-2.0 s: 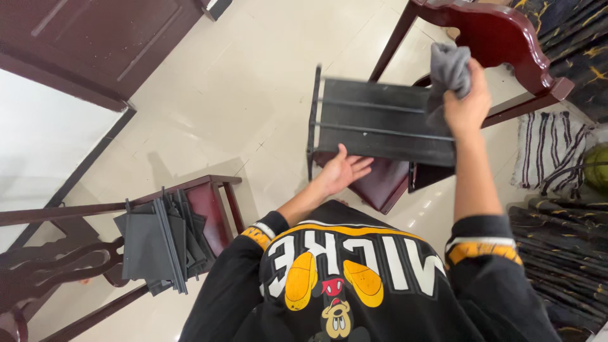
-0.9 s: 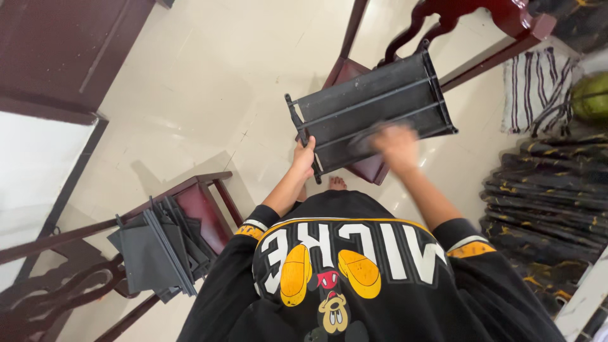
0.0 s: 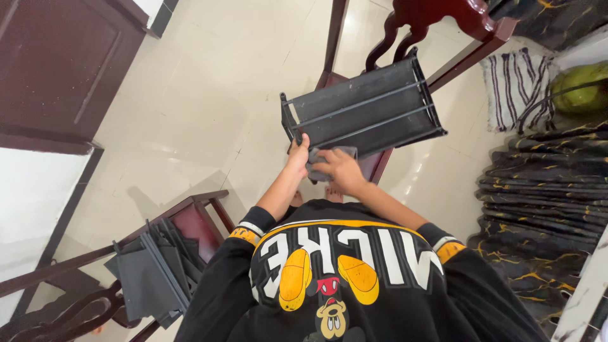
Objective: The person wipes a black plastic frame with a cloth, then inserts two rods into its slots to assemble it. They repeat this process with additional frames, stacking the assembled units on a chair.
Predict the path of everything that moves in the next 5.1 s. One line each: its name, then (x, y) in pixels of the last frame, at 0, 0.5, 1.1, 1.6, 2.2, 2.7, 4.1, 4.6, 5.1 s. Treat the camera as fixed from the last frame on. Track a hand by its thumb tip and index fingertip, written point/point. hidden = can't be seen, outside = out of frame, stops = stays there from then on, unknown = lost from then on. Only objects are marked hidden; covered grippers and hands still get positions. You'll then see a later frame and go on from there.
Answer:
black plastic rack frame with fabric panels: (361, 112) (362, 116) (360, 119) (378, 127) (373, 121) (376, 127) (379, 141) (363, 142) (371, 152)
grey cleaning cloth: (328, 161) (383, 137) (413, 117) (365, 135) (339, 129) (330, 136) (338, 173) (413, 168) (327, 129)
left hand: (305, 133)/(304, 130) (306, 133)/(306, 130) (309, 136)/(308, 132) (323, 137)/(316, 129) (321, 155)/(311, 127) (321, 158)/(311, 126) (314, 132)/(322, 138) (296, 131)/(302, 140) (305, 140)/(305, 141)
right hand: (336, 169)/(324, 162) (391, 145)/(396, 135) (428, 125)/(426, 107) (384, 130)/(374, 117) (357, 142)/(347, 127) (345, 142)/(333, 136) (348, 186)/(341, 166) (427, 166)/(429, 151) (344, 149)/(333, 133)

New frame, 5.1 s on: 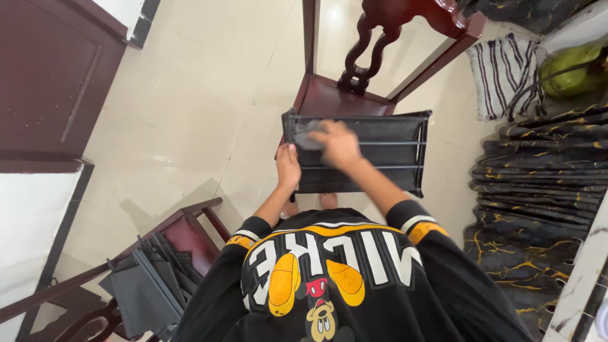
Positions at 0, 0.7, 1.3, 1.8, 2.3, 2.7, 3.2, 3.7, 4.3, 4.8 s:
black plastic rack frame with fabric panels: (357, 154) (366, 155) (360, 154) (362, 154) (348, 147) (360, 152) (346, 147) (343, 149) stops
grey cleaning cloth: (310, 134) (362, 114) (406, 126) (320, 126) (369, 110) (318, 134) (411, 125) (371, 141) (374, 143) (358, 146)
left hand: (291, 146)/(292, 147) (306, 145)/(308, 150) (298, 142)/(300, 145) (299, 142)/(301, 146) (286, 141)/(290, 155) (295, 139)/(297, 148) (283, 136)/(287, 146) (278, 139)/(282, 150) (273, 142)/(277, 153) (273, 138)/(276, 148)
right hand: (328, 153)/(316, 138) (367, 116)/(363, 100) (412, 129)/(414, 115) (338, 146)/(322, 137) (380, 135)/(371, 127) (342, 147)/(325, 136) (412, 132)/(420, 121) (385, 134)/(389, 129) (388, 135)/(396, 130) (369, 137)/(375, 124)

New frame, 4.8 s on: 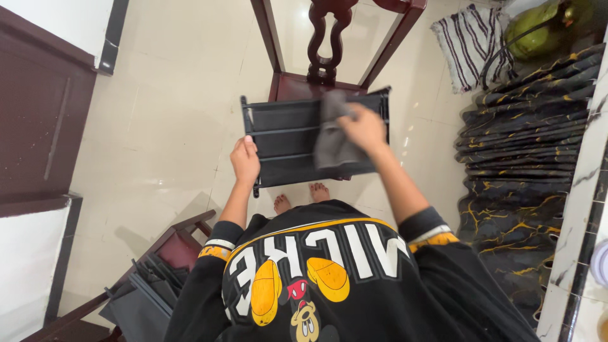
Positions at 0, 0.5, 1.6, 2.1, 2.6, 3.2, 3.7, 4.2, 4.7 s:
black plastic rack frame with fabric panels: (317, 141) (318, 141) (326, 136) (317, 134) (328, 153) (336, 143) (336, 142) (331, 127) (332, 122)
grey cleaning cloth: (333, 133) (342, 161) (383, 129) (391, 130) (342, 114) (285, 128) (278, 113) (265, 138) (309, 157)
left hand: (247, 138)/(253, 147) (249, 143)/(257, 154) (258, 140)/(266, 149) (248, 141)/(256, 152) (260, 142)/(265, 152) (270, 141)/(275, 149) (273, 136)/(279, 142) (250, 131)/(265, 121) (256, 119)/(275, 128)
right hand: (343, 122)/(348, 108) (336, 140)/(345, 137) (375, 139)/(379, 133) (402, 118)/(405, 107) (364, 114)/(356, 95) (314, 144)/(296, 138) (295, 134)/(279, 123) (289, 130)/(271, 126) (314, 147)/(301, 140)

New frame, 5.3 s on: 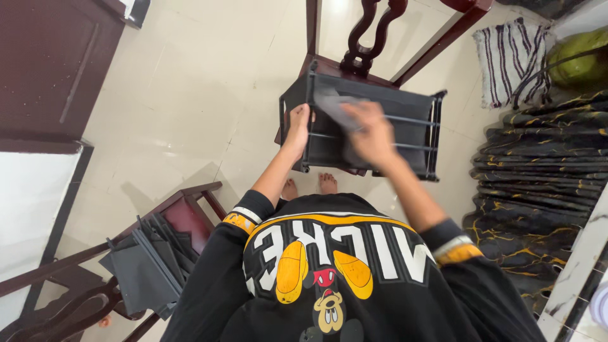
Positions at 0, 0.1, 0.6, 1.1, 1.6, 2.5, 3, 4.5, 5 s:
black plastic rack frame with fabric panels: (366, 126) (365, 126) (365, 128) (361, 132) (353, 109) (339, 104) (329, 92) (336, 99) (341, 106)
grey cleaning cloth: (340, 114) (321, 115) (335, 122) (324, 100) (312, 100) (361, 127) (386, 108) (404, 110) (390, 148)
left hand: (306, 104)/(310, 116) (305, 108)/(309, 108) (309, 105)/(309, 114) (304, 108)/(304, 118) (280, 93)/(284, 108) (273, 102)/(276, 108) (266, 97)/(275, 112) (278, 106)/(282, 117) (282, 112)/(284, 116)
right hand: (357, 132)/(343, 112) (342, 138)/(325, 126) (346, 129)/(328, 119) (343, 120)/(328, 103) (348, 113)/(331, 101) (371, 120)/(358, 108) (391, 108)/(389, 93) (399, 122)/(401, 115) (386, 134)/(382, 138)

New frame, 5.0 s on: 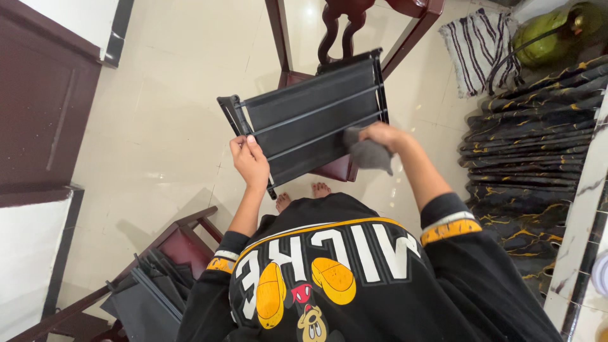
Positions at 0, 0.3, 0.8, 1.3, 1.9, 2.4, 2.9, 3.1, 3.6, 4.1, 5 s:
black plastic rack frame with fabric panels: (310, 122) (306, 122) (307, 119) (295, 119) (296, 123) (250, 103) (256, 107) (246, 103) (275, 109) (295, 114) (290, 107)
grey cleaning cloth: (369, 152) (382, 124) (358, 100) (328, 117) (289, 132) (376, 96) (298, 122) (290, 126) (266, 141) (265, 94) (312, 85)
left hand: (252, 138)/(256, 140) (246, 137)/(253, 146) (245, 139)/(252, 149) (232, 140)/(241, 149) (236, 144)/(244, 155) (274, 150)/(256, 154) (303, 155)/(293, 146) (251, 140)/(221, 134) (245, 144)/(240, 143) (262, 150)/(255, 145) (259, 141)/(253, 137)
right hand: (361, 139)/(359, 143) (384, 123)/(391, 106) (367, 104)/(371, 81) (344, 117)/(333, 102) (310, 126)/(292, 111) (390, 88)/(388, 83) (321, 134)/(312, 116) (305, 135)/(299, 115) (291, 153)/(268, 141) (280, 98)/(263, 80) (331, 95)/(315, 82)

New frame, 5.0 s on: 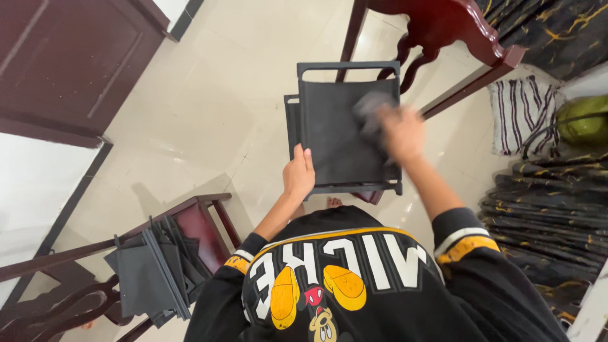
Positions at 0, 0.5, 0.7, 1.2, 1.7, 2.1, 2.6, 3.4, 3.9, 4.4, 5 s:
black plastic rack frame with fabric panels: (347, 128) (369, 128) (324, 119) (281, 138) (324, 147) (364, 148) (406, 155) (417, 157) (375, 133) (361, 140) (336, 138)
grey cleaning cloth: (374, 114) (430, 148) (384, 151) (380, 115) (421, 146) (433, 157) (318, 147) (339, 132) (408, 138) (364, 153) (338, 163)
left hand: (309, 152)/(302, 146) (306, 147)/(302, 142) (263, 128)/(263, 127) (195, 134)/(204, 143) (218, 123)/(234, 116) (300, 150)/(300, 123) (303, 167)/(308, 130) (289, 180)/(294, 137) (273, 165)/(270, 132) (275, 174)/(270, 137) (257, 179)/(253, 141)
right hand: (389, 128)/(379, 112) (434, 130)/(418, 128) (384, 149)/(383, 127) (385, 120)/(412, 82) (424, 134)/(418, 134) (441, 147)/(440, 140) (328, 160)/(328, 142) (349, 143)/(337, 126) (412, 147)/(415, 127) (376, 155)/(366, 142) (354, 165)/(342, 158)

